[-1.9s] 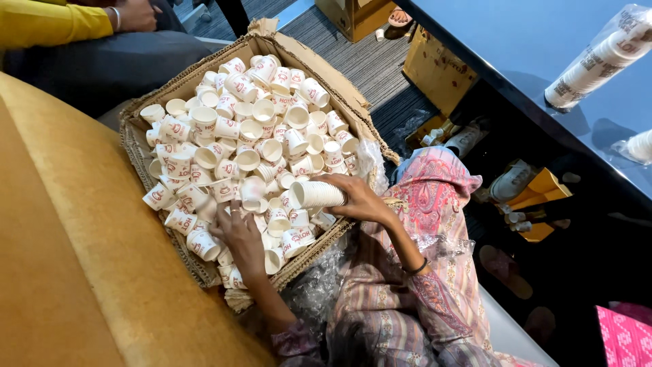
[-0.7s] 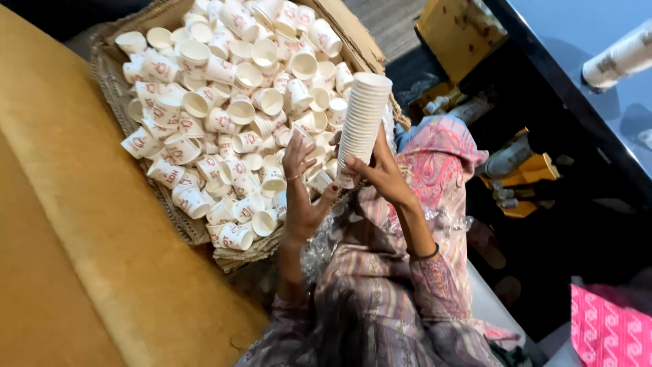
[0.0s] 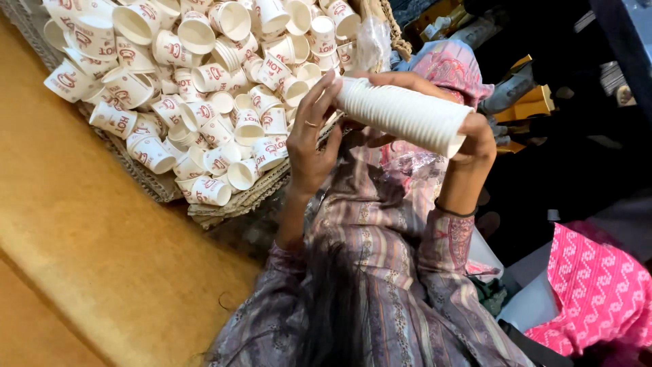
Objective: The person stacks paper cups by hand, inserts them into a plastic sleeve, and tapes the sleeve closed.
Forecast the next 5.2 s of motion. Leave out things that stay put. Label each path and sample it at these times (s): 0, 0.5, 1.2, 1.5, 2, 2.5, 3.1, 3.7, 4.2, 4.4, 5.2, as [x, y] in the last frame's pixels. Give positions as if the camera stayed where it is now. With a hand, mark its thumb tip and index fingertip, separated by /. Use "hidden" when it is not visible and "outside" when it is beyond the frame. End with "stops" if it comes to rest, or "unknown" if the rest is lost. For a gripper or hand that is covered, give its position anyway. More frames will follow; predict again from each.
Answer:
tall stack of paper cups: [402, 114] [553, 69] [515, 79] [502, 85] [497, 90] [489, 90] [481, 82] [468, 93] [460, 102] [448, 98] [403, 107]
clear plastic sleeve: [410, 165] [419, 167] [306, 114] [295, 112] [288, 112] [292, 121] [314, 108] [333, 86] [339, 69] [346, 52] [362, 28]
left hand: [342, 123]/[334, 81] [389, 179]/[411, 156] [259, 108]/[264, 82] [257, 136]/[263, 131] [218, 139]/[240, 140] [235, 188]/[251, 200] [327, 122]/[313, 87] [298, 93]/[297, 84] [310, 74]/[308, 65] [305, 65]/[301, 53] [314, 69]/[308, 53]
right hand: [468, 122]/[379, 79] [634, 123]/[568, 23] [549, 115]/[525, 34] [555, 95]/[495, 43] [587, 142]/[492, 45] [574, 134]/[483, 47] [562, 127]/[475, 42] [548, 133]/[456, 52] [540, 124]/[445, 58] [528, 115]/[437, 58] [456, 130]/[395, 76]

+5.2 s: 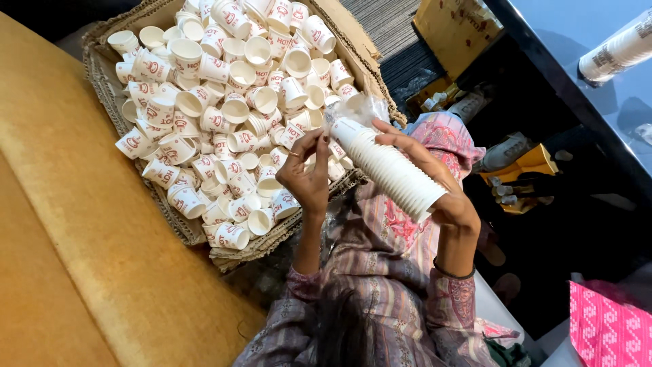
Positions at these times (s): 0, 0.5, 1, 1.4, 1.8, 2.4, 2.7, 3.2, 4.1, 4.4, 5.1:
tall stack of paper cups: [387, 168] [386, 176] [370, 170] [363, 176] [349, 178] [354, 175] [356, 171] [358, 151] [352, 169] [349, 171] [329, 152]
clear plastic sleeve: [351, 114] [349, 122] [347, 111] [328, 118] [328, 124] [330, 119] [329, 120] [342, 132] [352, 169] [354, 175] [329, 149]
left hand: [323, 140]/[318, 128] [319, 147]/[319, 141] [318, 143]/[314, 135] [317, 157]/[314, 151] [311, 160]/[305, 150] [313, 160]/[311, 149] [324, 163]/[318, 158] [343, 182]/[314, 164] [379, 214]/[364, 200] [353, 188]/[339, 152] [335, 185]/[327, 158]
right hand: [428, 186]/[382, 146] [396, 189]/[376, 134] [375, 201]/[366, 130] [367, 198]/[362, 145] [362, 206]/[355, 154] [363, 211]/[358, 154] [364, 206]/[360, 149] [373, 178]/[386, 155] [358, 184]/[367, 143] [370, 174]/[372, 158] [347, 192]/[353, 163]

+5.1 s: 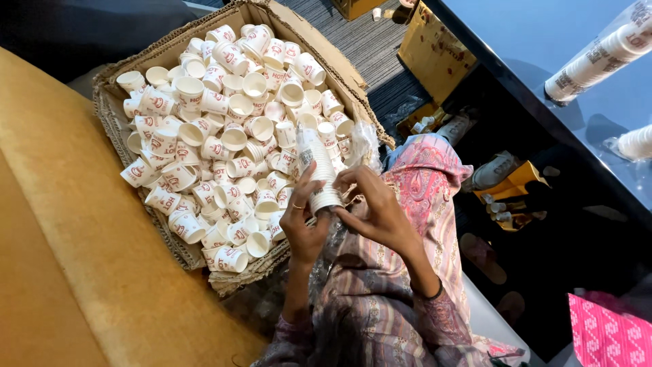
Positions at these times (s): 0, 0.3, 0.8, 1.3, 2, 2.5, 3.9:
tall stack of paper cups: [319, 171] [334, 165] [533, 114] [646, 105] [547, 121] stops
clear plastic sleeve: [319, 168] [332, 158] [533, 114] [646, 105] [547, 121] stops
left hand: [328, 204]/[320, 178] [339, 205]/[337, 182] [315, 188]/[315, 174] [298, 203]/[302, 203] [207, 200]/[187, 190] [254, 194]/[229, 177] [284, 186]/[271, 165]
right hand: [339, 209]/[343, 181] [354, 210]/[351, 177] [460, 143]/[485, 128] [592, 122]/outside [297, 109]/[301, 79] [275, 144]/[284, 132] [297, 171]/[296, 151]

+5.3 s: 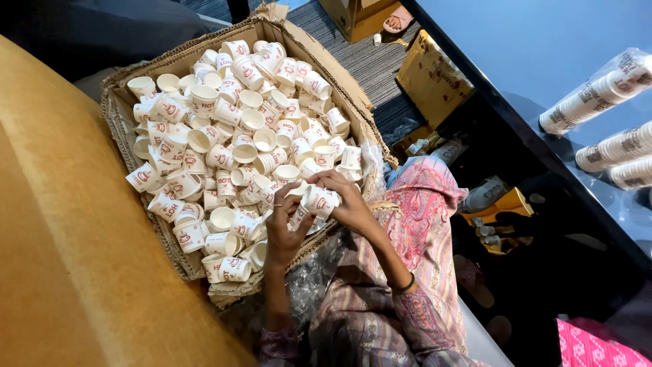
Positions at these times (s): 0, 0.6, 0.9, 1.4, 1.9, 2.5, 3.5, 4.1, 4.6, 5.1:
short stack of paper cups: [302, 212] [308, 210] [292, 202] [285, 208] [281, 201] [297, 204] [279, 202] [284, 201] [297, 198] [294, 202]
white paper cup with red print: hidden hidden hidden hidden hidden hidden hidden [320, 181] [304, 187] hidden
left hand: [316, 210]/[300, 183] [329, 225]/[318, 198] [309, 202]/[284, 189] [306, 205]/[279, 189] [300, 208]/[275, 190] [310, 211]/[295, 179] [290, 196]/[279, 184] [292, 195]/[281, 180] [306, 199]/[296, 176] [303, 198]/[295, 180]
right hand: [317, 206]/[317, 192] [318, 210]/[328, 184] [317, 215]/[322, 196] [319, 200]/[320, 176] [301, 200]/[301, 170] [319, 202]/[313, 195] [300, 208]/[299, 181] [311, 191]/[319, 159] [311, 185]/[310, 179] [315, 195]/[315, 183]

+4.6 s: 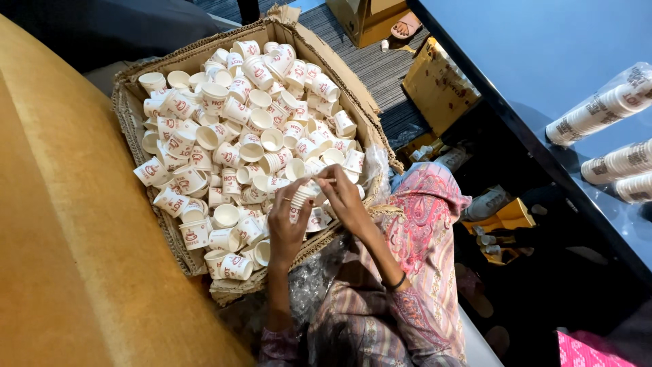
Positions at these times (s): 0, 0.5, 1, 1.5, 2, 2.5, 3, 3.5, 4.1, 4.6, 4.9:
short stack of paper cups: [303, 199] [299, 203] [310, 207] [294, 202] [297, 201] [294, 202] [303, 202] [316, 210] [296, 197] [316, 207] [307, 203]
left hand: [312, 200]/[303, 177] [309, 199]/[301, 180] [325, 209]/[297, 170] [308, 200]/[290, 178] [312, 201]/[285, 170] [310, 197]/[293, 176] [319, 198]/[288, 170] [332, 212]/[316, 176] [311, 194]/[292, 179] [331, 207]/[303, 169] [319, 199]/[303, 178]
right hand: [317, 187]/[316, 180] [320, 196]/[322, 185] [348, 177]/[347, 172] [311, 197]/[309, 176] [324, 180]/[317, 178] [309, 179]/[309, 159] [338, 170]/[331, 162] [323, 197]/[319, 189] [324, 181]/[321, 164] [321, 188]/[317, 180] [334, 189]/[342, 167]

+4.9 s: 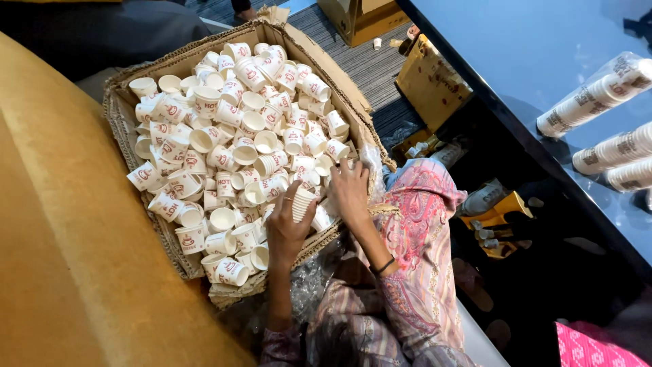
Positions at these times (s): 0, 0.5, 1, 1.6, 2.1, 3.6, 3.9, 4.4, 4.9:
short stack of paper cups: [302, 205] [298, 204] [318, 215] [278, 207] [304, 203] [289, 201] [293, 201] [300, 203] [263, 206]
white paper cup with red print: hidden hidden hidden hidden hidden hidden [331, 153] [304, 182] hidden
left hand: [314, 201]/[297, 180] [314, 202]/[294, 179] [331, 223]/[305, 179] [293, 202]/[272, 186] [322, 209]/[294, 171] [303, 198]/[280, 176] [307, 198]/[283, 172] [315, 203]/[284, 168] [273, 197]/[252, 187]
right hand: [329, 189]/[336, 168] [323, 186]/[339, 185] [323, 197]/[331, 202] [311, 213]/[315, 203] [318, 185]/[314, 183] [311, 189]/[303, 163] [329, 161]/[329, 153] [314, 181]/[306, 179] [297, 225]/[292, 200]

